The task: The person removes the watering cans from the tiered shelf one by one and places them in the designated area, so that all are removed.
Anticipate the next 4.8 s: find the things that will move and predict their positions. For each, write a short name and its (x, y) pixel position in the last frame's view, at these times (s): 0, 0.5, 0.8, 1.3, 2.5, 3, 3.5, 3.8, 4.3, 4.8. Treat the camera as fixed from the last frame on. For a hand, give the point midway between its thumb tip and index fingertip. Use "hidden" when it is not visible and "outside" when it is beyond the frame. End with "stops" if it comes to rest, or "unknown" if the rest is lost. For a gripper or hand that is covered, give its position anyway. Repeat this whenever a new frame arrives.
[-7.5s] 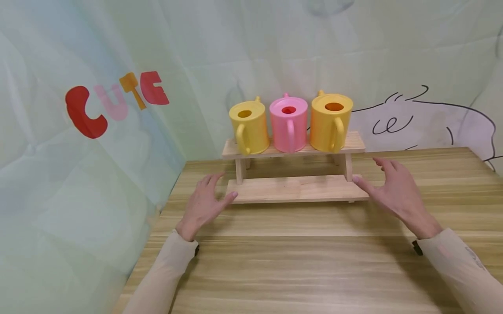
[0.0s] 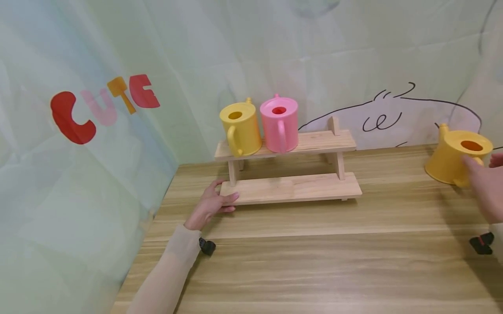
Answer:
pink watering can: (280, 125) (280, 125) (280, 125) (280, 125) (281, 123) (283, 125) (287, 125) (293, 124) (310, 122) (353, 114)

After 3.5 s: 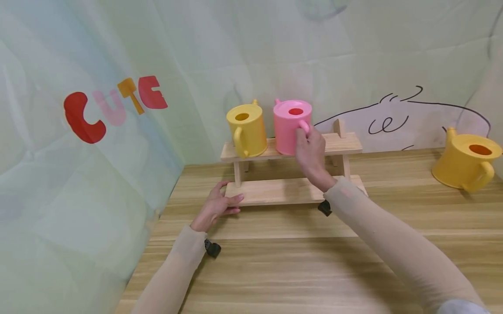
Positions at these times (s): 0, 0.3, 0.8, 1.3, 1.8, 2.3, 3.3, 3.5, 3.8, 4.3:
pink watering can: (292, 126) (299, 126) (316, 124) (360, 117) (406, 127) (421, 147) (422, 159) stops
right hand: (290, 135) (297, 136) (317, 135) (359, 129) (402, 135) (418, 153) (418, 166) (416, 168) (414, 169) (418, 170)

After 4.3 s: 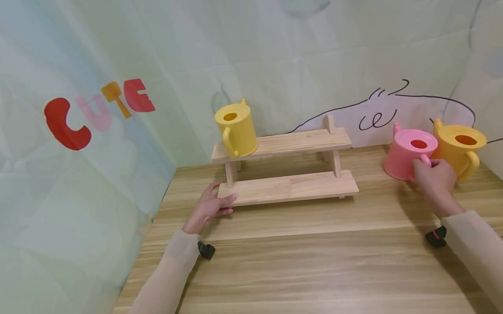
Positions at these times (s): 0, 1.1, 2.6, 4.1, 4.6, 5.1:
small light-yellow watering can: (237, 130) (237, 130) (237, 125) (287, 122) (334, 122) (371, 124)
right hand: (407, 163) (292, 148) (214, 143) (284, 132) (332, 132) (368, 130)

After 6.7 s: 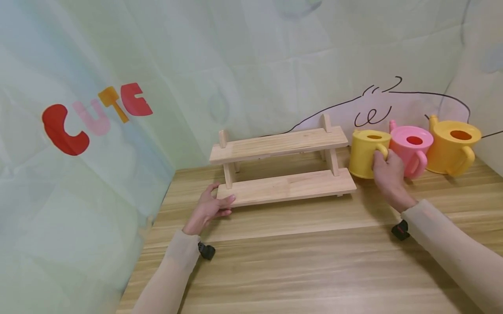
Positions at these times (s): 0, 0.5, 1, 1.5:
right hand: (365, 156) (362, 163) (360, 167) (359, 168)

